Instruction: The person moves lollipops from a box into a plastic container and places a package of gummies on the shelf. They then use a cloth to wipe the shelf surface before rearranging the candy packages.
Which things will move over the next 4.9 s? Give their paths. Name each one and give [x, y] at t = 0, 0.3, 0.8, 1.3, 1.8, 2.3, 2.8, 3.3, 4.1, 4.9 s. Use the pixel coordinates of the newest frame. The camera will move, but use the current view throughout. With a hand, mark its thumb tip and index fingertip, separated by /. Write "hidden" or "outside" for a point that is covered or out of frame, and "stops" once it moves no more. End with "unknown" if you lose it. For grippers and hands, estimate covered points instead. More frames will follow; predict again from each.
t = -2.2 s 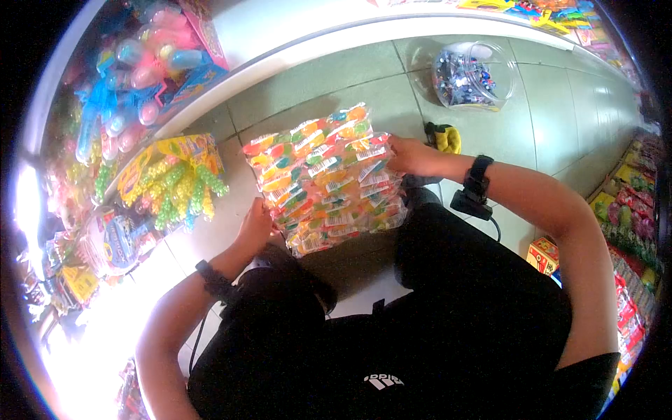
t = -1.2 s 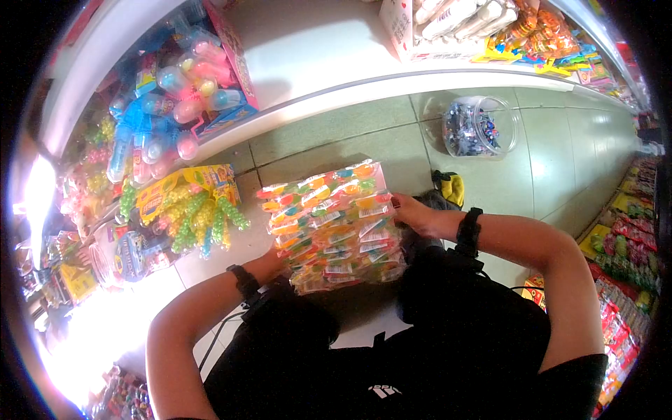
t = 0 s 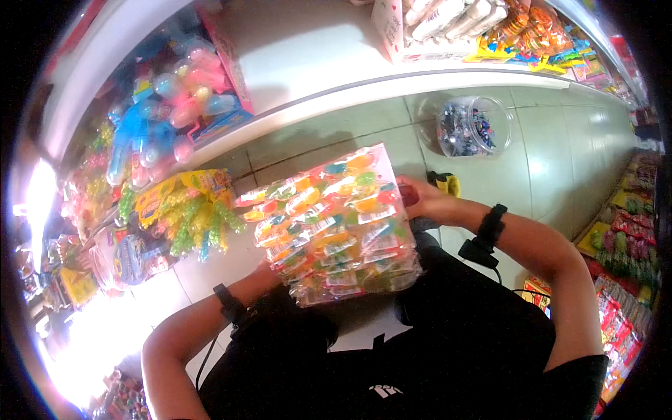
pink box of colorful wrapped gummy lollipops: [334, 225] [345, 232] [353, 207] [324, 106] [331, 88] [313, 68] [307, 54] [308, 58] [303, 50] [296, 44]
right hand: [395, 217]/[382, 188] [415, 212]/[396, 177] [427, 185]/[412, 161] [421, 107]/[397, 104] [429, 94]/[404, 93] [410, 118]/[391, 120] [394, 88]/[381, 91] [396, 109]/[399, 72] [386, 92]/[387, 63] [393, 100]/[390, 69]

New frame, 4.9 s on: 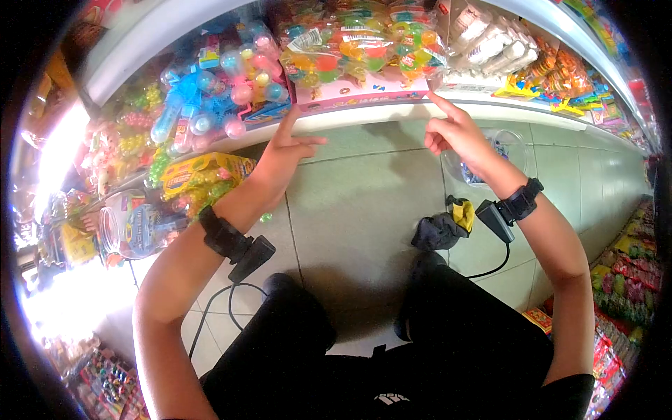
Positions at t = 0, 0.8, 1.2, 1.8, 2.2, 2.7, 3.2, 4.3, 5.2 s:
dark gray and yellow cloth: [443, 225] [443, 225] [443, 225] [445, 220] [445, 217] [396, 214] [379, 217] [368, 125] [333, 115]
left hand: [312, 148]/[302, 107] [315, 145]/[299, 103] [428, 362]/[428, 366] outside outside [385, 399]/[392, 383] [365, 233]/[356, 217] [332, 157]/[334, 129] [305, 153]/[301, 148]
right hand: [430, 121]/[428, 93] [427, 128]/[429, 90] [435, 242]/[424, 218] [434, 230]/[429, 224] [434, 232]/[438, 225] [416, 228]/[415, 215] [391, 237]/[394, 211] [367, 148]/[374, 125] [350, 132]/[344, 115]

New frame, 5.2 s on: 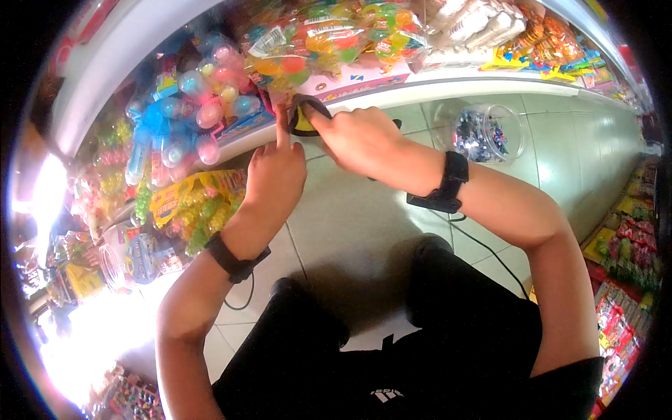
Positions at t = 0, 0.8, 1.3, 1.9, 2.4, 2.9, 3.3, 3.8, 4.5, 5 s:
pink box of colorful wrapped gummy lollipops: [332, 50] [339, 48] [334, 52] [333, 54] [334, 56] [333, 64] [331, 65] [333, 59] [334, 57] [341, 52]
dark gray and yellow cloth: [313, 117] [409, 83] [427, 118] [408, 94] [427, 76] [435, 85] [454, 92] [433, 117] [419, 107] [423, 116]
left hand: [290, 159]/[285, 154] [293, 157]/[284, 159] [290, 159]/[281, 159] [287, 163]/[278, 166] [288, 165]/[283, 166] [289, 164]/[283, 164] [288, 165]/[281, 167] [295, 153]/[298, 124] [294, 138]/[302, 121] [296, 148]/[303, 134]
right hand: [334, 131]/[325, 114] [409, 96]/[408, 75] [423, 125]/[418, 99] [411, 122]/[412, 92] [415, 79]/[419, 61] [426, 86]/[422, 62] [436, 79]/[428, 53] [412, 82]/[408, 67] [418, 100]/[405, 67] [425, 109]/[416, 88]

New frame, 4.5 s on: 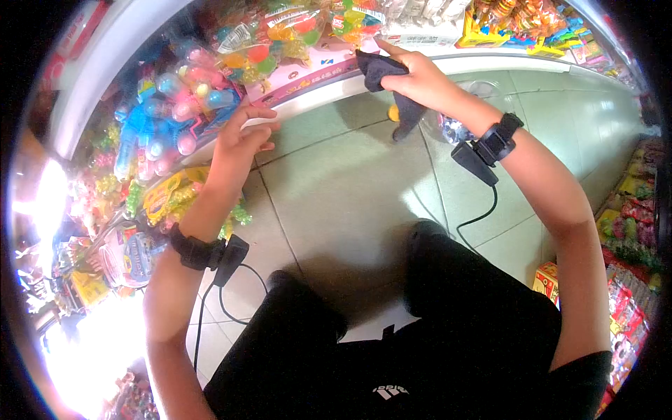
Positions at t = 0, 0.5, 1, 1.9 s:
dark gray and yellow cloth: [391, 86] [396, 95] [412, 64] [395, 95]
left hand: [266, 127]/[273, 111] [270, 137]/[276, 122] [268, 141]/[275, 123] [274, 138]/[279, 122]
right hand: [387, 78]/[373, 48] [396, 86]/[386, 67] [423, 75]/[414, 66] [393, 92]/[382, 72]

